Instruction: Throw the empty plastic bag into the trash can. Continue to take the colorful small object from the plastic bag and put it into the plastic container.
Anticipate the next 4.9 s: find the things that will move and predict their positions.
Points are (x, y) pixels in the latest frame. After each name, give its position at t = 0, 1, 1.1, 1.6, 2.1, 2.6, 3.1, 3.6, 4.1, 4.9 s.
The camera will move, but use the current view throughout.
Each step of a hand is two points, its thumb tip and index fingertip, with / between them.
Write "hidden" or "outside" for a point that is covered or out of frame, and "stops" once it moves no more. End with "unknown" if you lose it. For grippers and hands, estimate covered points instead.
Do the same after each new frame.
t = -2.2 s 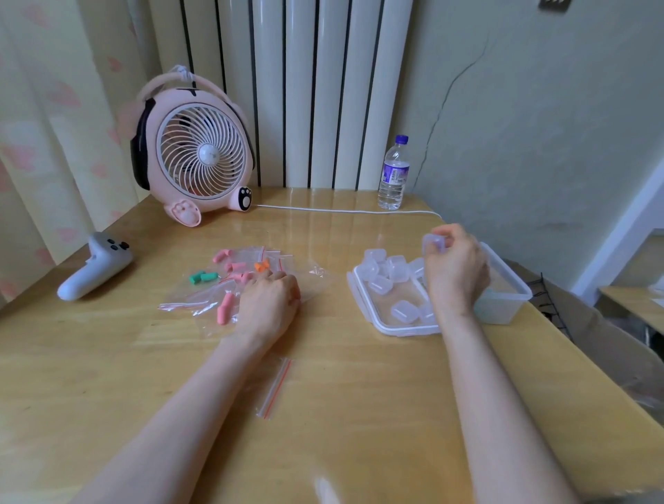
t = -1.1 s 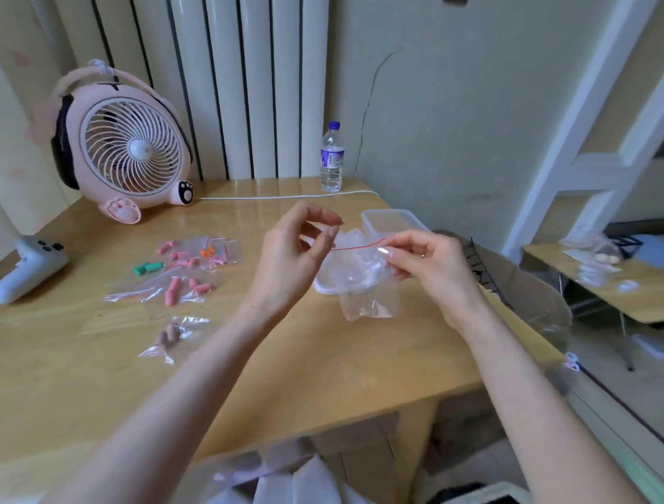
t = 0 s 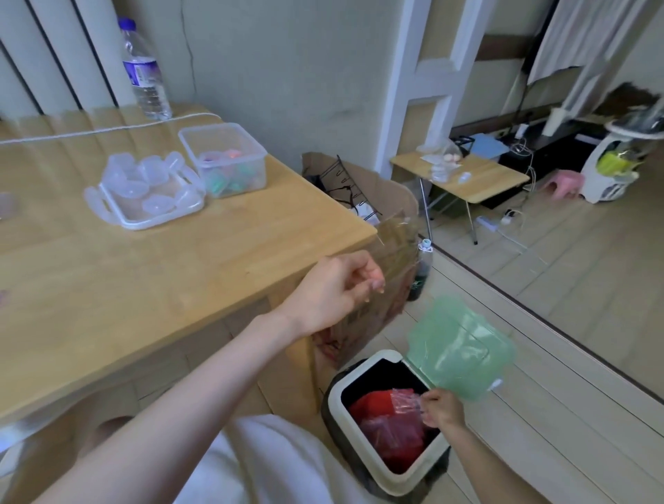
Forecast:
pink foam earplug: outside outside outside outside outside outside (1, 248) outside outside outside
pink foam earplug: outside outside outside outside outside outside (23, 262) (6, 264) outside outside
left hand: (376, 282)/(378, 288) (193, 187)/(194, 183) (153, 191)/(156, 188) outside outside outside outside outside outside outside
right hand: (421, 409)/(420, 406) (262, 161)/(244, 157) (217, 171)/(194, 167) (62, 197)/(34, 199) (51, 217)/(13, 218) outside/(5, 181) (8, 223)/(11, 217) (11, 212)/outside (8, 229)/outside (14, 241)/outside

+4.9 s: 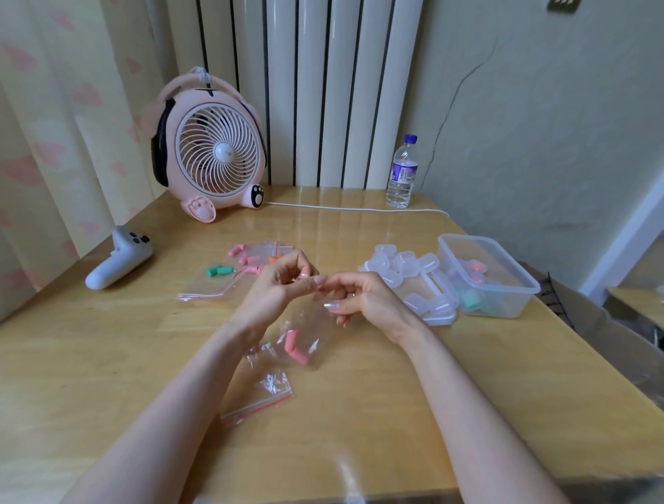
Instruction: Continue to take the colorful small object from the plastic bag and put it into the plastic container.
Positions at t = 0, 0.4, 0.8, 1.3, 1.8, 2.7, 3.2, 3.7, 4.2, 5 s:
clear zip bag: (304, 327) (308, 326) (300, 331) (340, 308) (318, 279) (319, 292) (355, 278) (336, 278) (280, 263) (243, 290)
pink foam earplug: (290, 340) (293, 338) (284, 340) (344, 325) (323, 280) (307, 316) (316, 311) stops
pink foam earplug: (299, 355) (303, 352) (291, 354) (357, 317) (338, 274) (325, 306) (351, 299) (348, 315) stops
left hand: (322, 281)/(306, 285) (319, 267)/(300, 283) (323, 265)/(307, 287) (323, 279)/(313, 292) (287, 268)/(291, 283) (286, 279)/(283, 297) (305, 301)/(298, 298) (354, 325)/(316, 258) (309, 285)/(254, 245) (321, 299)/(324, 280)
right hand: (326, 310)/(314, 295) (333, 305)/(314, 288) (316, 307)/(318, 302) (329, 281)/(332, 279) (357, 280)/(339, 260) (352, 262)/(351, 268) (361, 257)/(360, 261) (346, 260)/(343, 264) (381, 269)/(369, 261) (389, 277)/(385, 266)

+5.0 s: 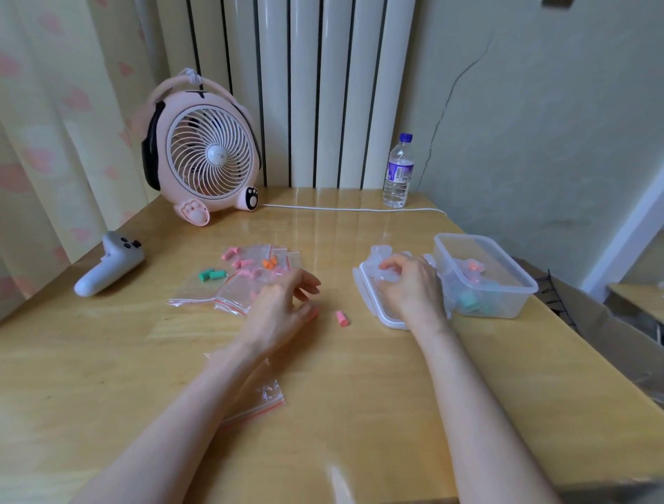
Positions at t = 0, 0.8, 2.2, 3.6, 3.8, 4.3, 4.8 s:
pink foam earplug: (312, 314) (312, 314) (316, 300) (309, 289) (319, 291) (325, 294) (337, 293)
pink foam earplug: (341, 318) (341, 318) hidden (339, 313) (340, 276) (324, 286) (336, 286)
small clear plastic case: hidden (317, 284) (275, 274) (310, 286) (319, 288) (324, 289) (338, 286)
left hand: (315, 302)/(318, 283) (332, 297)/(318, 276) (284, 273)/(278, 274) (303, 300)/(291, 288) (311, 300)/(301, 289) (321, 299)/(304, 263) (328, 289)/(324, 275)
right hand: (384, 279)/(380, 268) (316, 277)/(317, 265) (313, 299)/(314, 298) (340, 311)/(333, 305) (346, 278)/(336, 273) (333, 273)/(330, 274) (331, 287)/(336, 266)

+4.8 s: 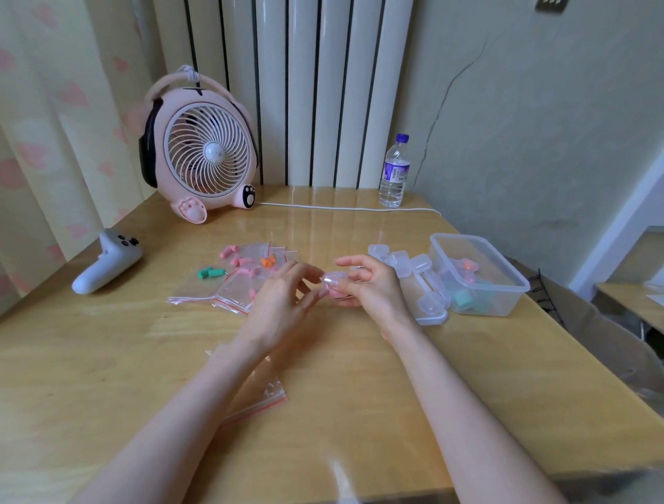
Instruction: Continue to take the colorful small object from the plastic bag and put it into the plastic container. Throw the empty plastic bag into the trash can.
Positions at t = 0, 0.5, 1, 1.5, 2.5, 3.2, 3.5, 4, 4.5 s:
clear zip bag: (234, 294) (234, 294) (234, 294) (233, 299) (618, 412) outside outside outside hidden
small clear plastic case: (336, 285) (446, 245) (465, 268) stops
left hand: (327, 288)/(323, 274) (338, 283)/(334, 274) (331, 292)/(330, 285) (223, 299)/(235, 293) (515, 325)/(501, 336) outside outside (629, 426)/(630, 417) (378, 295)/(376, 290)
right hand: (331, 286)/(336, 265) (450, 246)/(449, 240) (392, 250)/(380, 242) (274, 307)/(252, 288) (611, 364)/(603, 364) outside outside outside (437, 287)/(428, 281)

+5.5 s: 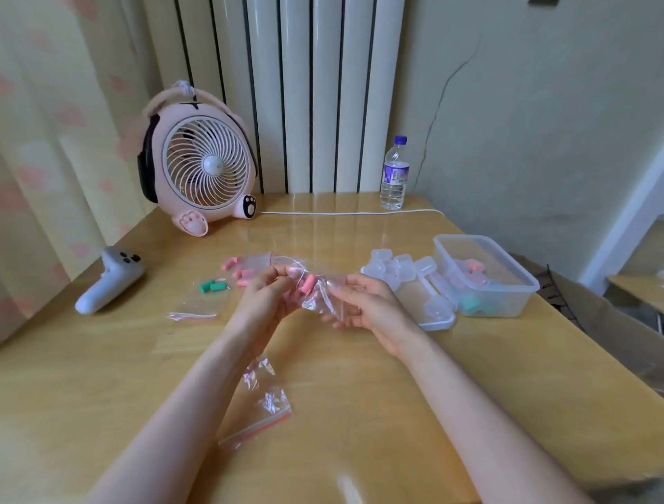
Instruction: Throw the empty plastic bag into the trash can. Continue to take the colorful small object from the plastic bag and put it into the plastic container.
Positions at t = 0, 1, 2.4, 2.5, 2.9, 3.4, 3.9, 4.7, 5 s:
clear zip bag: (317, 293) (314, 329) (316, 334) (321, 337) (330, 329) (340, 323) (329, 304) (323, 301) (325, 296)
pink foam earplug: (308, 283) (315, 334) (310, 344) (317, 347) (333, 340) (342, 336) (337, 314) (307, 335) (307, 335)
pink foam earplug: (297, 294) (317, 342) (312, 354) (321, 356) (342, 347) (354, 340) (349, 317) (312, 304) (321, 312)
left hand: (300, 276)/(303, 274) (321, 296)/(299, 302) (329, 293)/(320, 303) (326, 290)/(316, 302) (322, 290)/(323, 297) (324, 287)/(312, 295) (301, 273)/(295, 290) (296, 294)/(296, 314) (296, 290)/(295, 312)
right hand: (328, 289)/(325, 286) (329, 304)/(329, 286) (327, 308)/(337, 308) (331, 295)/(336, 301) (332, 298)/(333, 291) (346, 297)/(344, 292) (346, 282)/(334, 281) (362, 282)/(357, 264) (359, 275)/(355, 262)

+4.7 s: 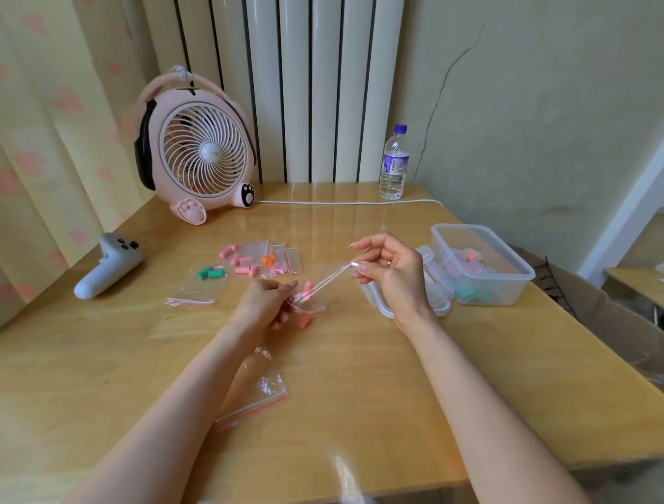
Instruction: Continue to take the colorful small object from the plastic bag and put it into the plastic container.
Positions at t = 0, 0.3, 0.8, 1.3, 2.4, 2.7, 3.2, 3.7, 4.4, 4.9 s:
clear zip bag: (320, 288) (322, 283) (314, 262) (264, 274) hidden hidden hidden hidden hidden hidden
small clear plastic case: hidden hidden hidden hidden (316, 273) (309, 282) (305, 278) (302, 281) (309, 282) (287, 268)
left hand: (293, 281)/(293, 301) (293, 277)/(292, 299) (289, 262)/(283, 259) (264, 278)/(267, 271) (328, 292)/(314, 267) (320, 290)/(312, 271) (332, 296)/(315, 268) (326, 290)/(306, 275) (324, 299)/(305, 273) (292, 271)/(277, 270)
right hand: (359, 270)/(354, 251) (356, 262)/(352, 249) (352, 259)/(350, 244) (364, 268)/(355, 263) (320, 281)/(318, 257) (315, 281)/(315, 266) (312, 282)/(308, 267) (307, 288)/(308, 264) (315, 286)/(321, 267) (320, 296)/(318, 274)

